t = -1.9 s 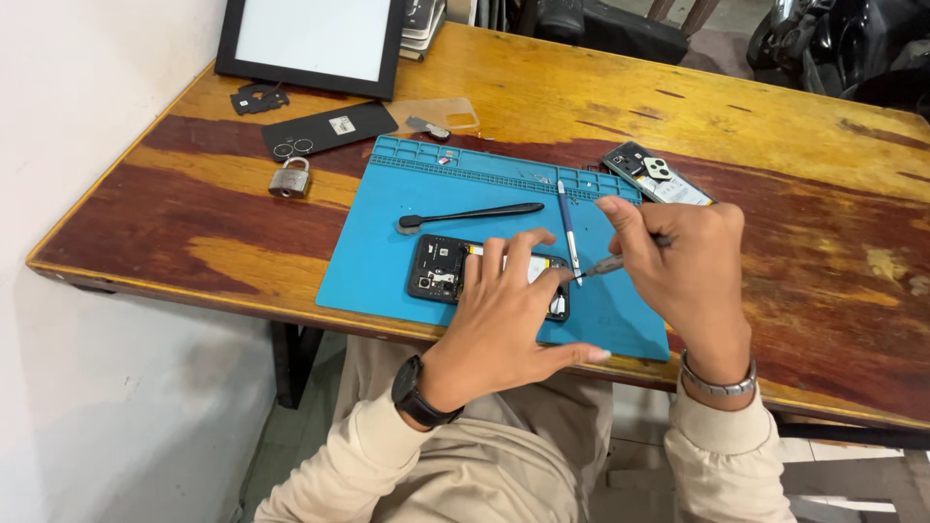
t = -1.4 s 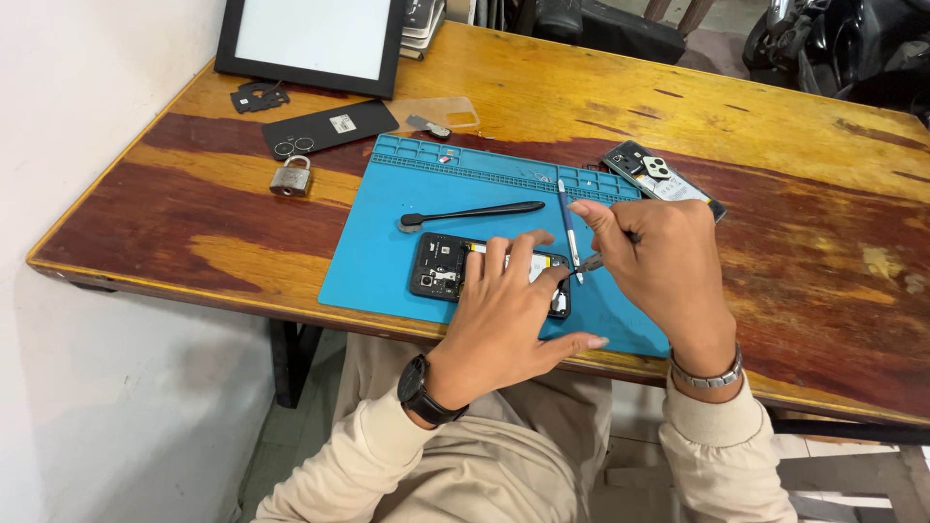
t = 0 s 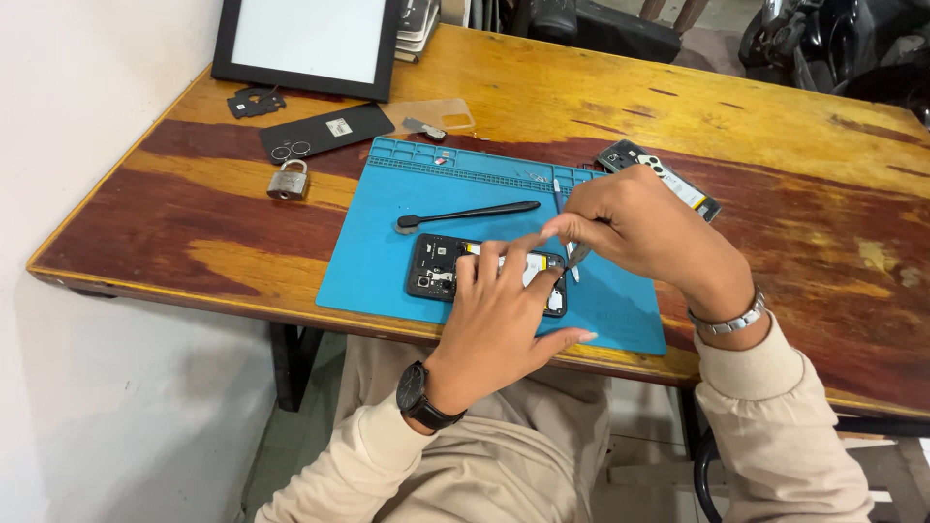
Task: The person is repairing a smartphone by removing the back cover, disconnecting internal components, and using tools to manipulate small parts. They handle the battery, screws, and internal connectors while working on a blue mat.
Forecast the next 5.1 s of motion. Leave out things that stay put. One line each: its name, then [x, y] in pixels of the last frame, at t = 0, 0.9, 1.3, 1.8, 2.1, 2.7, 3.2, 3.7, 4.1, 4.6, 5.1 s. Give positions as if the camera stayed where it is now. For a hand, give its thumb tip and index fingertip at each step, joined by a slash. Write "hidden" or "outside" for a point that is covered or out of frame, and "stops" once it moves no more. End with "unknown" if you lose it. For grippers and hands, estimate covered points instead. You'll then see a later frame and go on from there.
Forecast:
grey precision screwdriver: [584, 248] [590, 234] [599, 233] [615, 230] [615, 229] [603, 228] [529, 213] [504, 248] [502, 255] [489, 264] hidden
left hand: [589, 338]/[553, 266] [534, 291]/[531, 223] [581, 200]/[578, 191] [575, 215]/[571, 216] [565, 215]/[576, 199] [479, 256]/[469, 254] [435, 280]/[423, 273] [451, 312]/[433, 301] [448, 312]/[434, 304] [446, 304]/[430, 294] [452, 295]/[456, 283]
right hand: [549, 230]/[571, 226] [581, 179]/[553, 203] [618, 211]/[565, 209] [619, 239]/[567, 231] [613, 236]/[568, 226] [559, 210]/[576, 217] [494, 186]/[511, 196] [473, 227]/[483, 228] [467, 242]/[479, 243] [450, 260]/[465, 253] [451, 291]/[472, 268]

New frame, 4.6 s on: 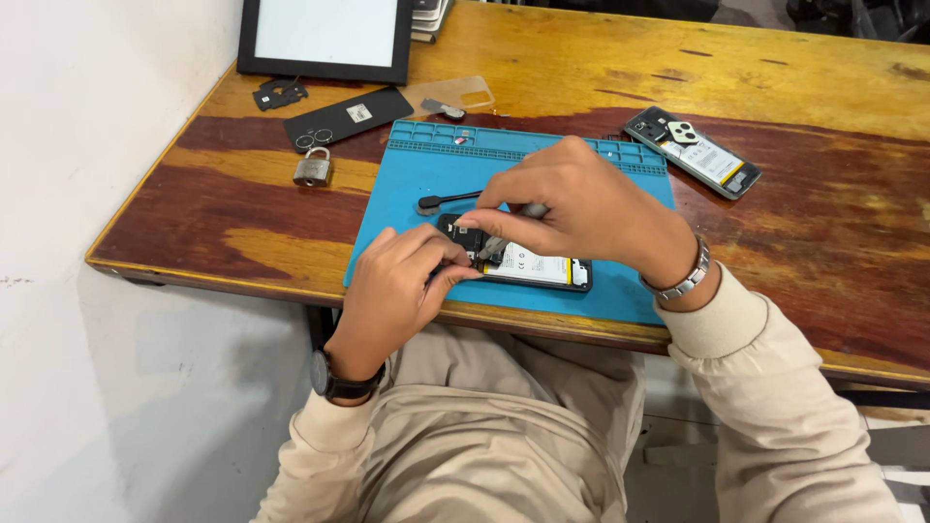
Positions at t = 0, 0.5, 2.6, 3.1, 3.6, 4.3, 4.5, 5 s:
grey precision screwdriver: [511, 230] hidden hidden hidden hidden [659, 119] stops
left hand: [474, 274]/[458, 264] [479, 266]/[483, 253] [566, 127]/[562, 136] [574, 149]/[570, 148] [577, 160]/[568, 156] stops
right hand: [473, 227]/[488, 220] [475, 258]/[495, 234] unknown

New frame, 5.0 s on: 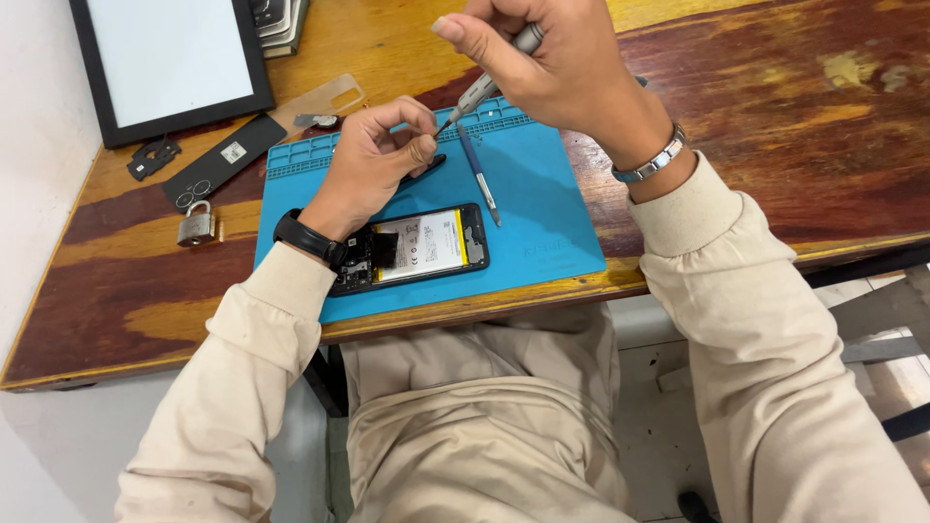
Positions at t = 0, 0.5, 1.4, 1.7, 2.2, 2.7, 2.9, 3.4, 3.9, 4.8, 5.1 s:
grey precision screwdriver: [491, 77] [491, 78] [487, 135] [474, 144] [468, 152] [461, 164] [456, 165] [452, 158] [461, 154] stops
blue and silver craft knife: [478, 174] [478, 174] [478, 174] [478, 174] [478, 174] [478, 174] [478, 174] [478, 174] [459, 175] [405, 200] [343, 239]
left hand: [437, 141]/[430, 142] [437, 140]/[431, 140] [456, 236]/[472, 197] [451, 243]/[463, 209] [451, 249]/[461, 209] [404, 156]/[419, 139] [399, 149]/[413, 138] [416, 152]/[419, 139] [439, 139]/[445, 129] [458, 144]/[452, 137] [462, 136]/[452, 128]
right hand: [457, 32]/[479, 51] [456, 31]/[479, 49] [432, 103]/[469, 99] [416, 121]/[450, 114] [415, 133]/[436, 127] [404, 154]/[419, 139] [397, 142]/[416, 143] [389, 119]/[409, 135] [402, 107]/[430, 121] [403, 111]/[431, 133] [403, 112]/[430, 136]

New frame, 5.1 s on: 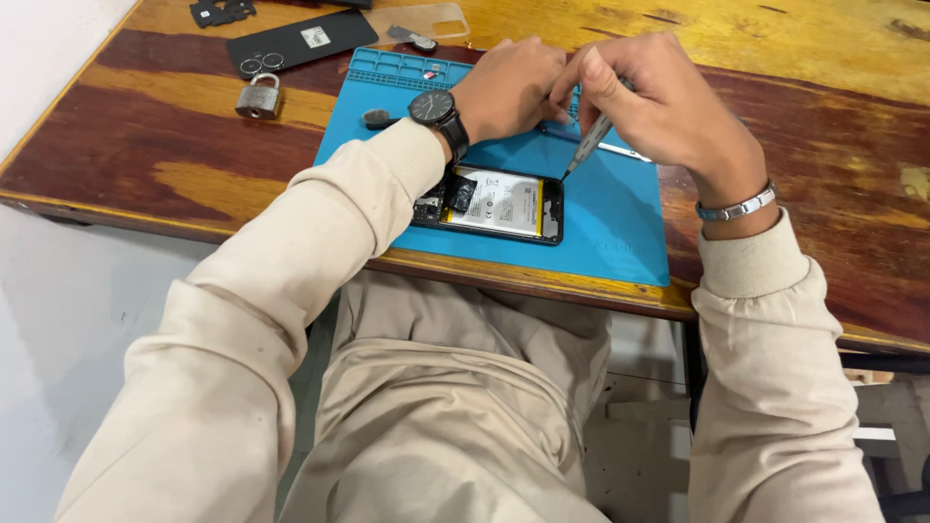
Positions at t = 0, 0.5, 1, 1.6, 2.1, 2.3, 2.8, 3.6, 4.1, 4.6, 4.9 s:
grey precision screwdriver: [597, 131] [599, 131] [612, 109] [610, 72] [552, 45] [493, 63] [449, 117] [454, 113] [450, 118] stops
left hand: [563, 114]/[557, 102] [552, 86]/[554, 83] [551, 13]/[542, 58] outside [345, 93]/[376, 127] [362, 112]/[390, 146] [337, 102]/[369, 130] [326, 98]/[362, 127] [333, 101]/[363, 115] stops
right hand: [582, 60]/[564, 98] [580, 60]/[563, 99] [587, 61]/[604, 70] [597, 24]/[615, 51] outside/[545, 8] [476, 3]/[498, 21] [427, 106]/[455, 104] [433, 99]/[459, 101] [433, 108]/[458, 111] [426, 120]/[453, 116] [427, 117]/[451, 114]

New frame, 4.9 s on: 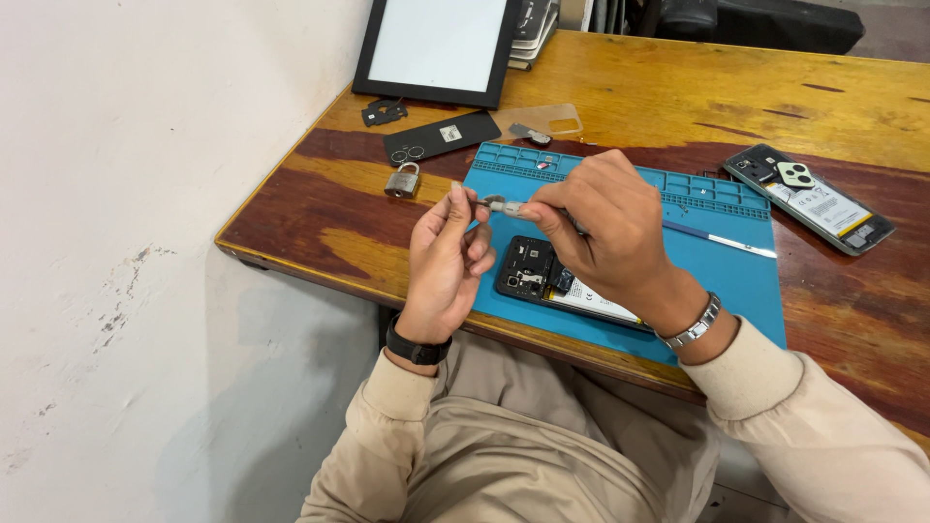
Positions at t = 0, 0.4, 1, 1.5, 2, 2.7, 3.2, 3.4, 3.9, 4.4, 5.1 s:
grey precision screwdriver: [533, 212] [534, 210] [537, 213] [538, 210] [540, 211] [538, 211] [545, 208] [553, 199] [556, 212] [546, 214] [529, 203]
left hand: [451, 190]/[473, 205] [452, 190]/[474, 206] [454, 190]/[473, 206] [457, 190]/[473, 206] [459, 192]/[474, 208] [459, 191]/[474, 204] [471, 194]/[481, 205] [476, 194]/[491, 208] [508, 228]/[516, 235] [522, 233]/[511, 238] [460, 216]/[490, 216]
right hand: [518, 209]/[538, 207] [519, 208]/[539, 205] [520, 203]/[541, 204] [521, 202]/[540, 202] [522, 204]/[541, 202] [520, 205]/[540, 203] [526, 193]/[547, 192] [537, 171]/[557, 173] [528, 179]/[547, 180] [510, 182]/[536, 185] [488, 154]/[507, 172]

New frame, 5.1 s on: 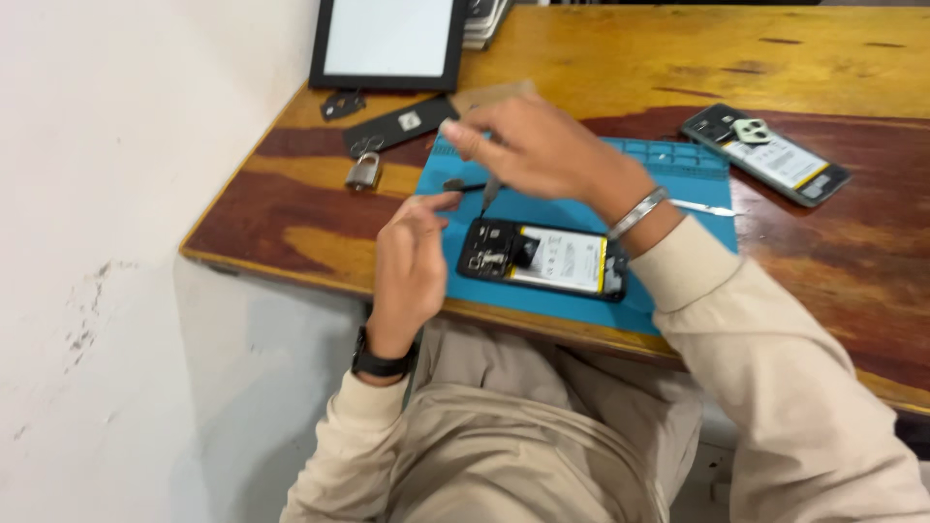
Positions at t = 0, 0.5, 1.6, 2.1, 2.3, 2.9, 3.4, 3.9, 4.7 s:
grey precision screwdriver: [493, 186] [503, 192] hidden hidden hidden [733, 102] [723, 100] [648, 102] [637, 105]
left hand: [419, 204]/[456, 202] [407, 202]/[454, 192] [513, 163]/[512, 141] [626, 191]/[636, 183] [627, 191]/[627, 180] [619, 159]/[626, 142] [586, 92]/[585, 99] [572, 82]/[582, 97] [570, 86]/[590, 95]
right hand: [444, 138]/[470, 156] [447, 156]/[462, 170] [408, 227]/[462, 209] [412, 239]/[471, 229] [410, 241]/[473, 231] outside/[762, 87] [751, 64]/[733, 99] [652, 92]/[632, 99] [640, 95]/[623, 98]

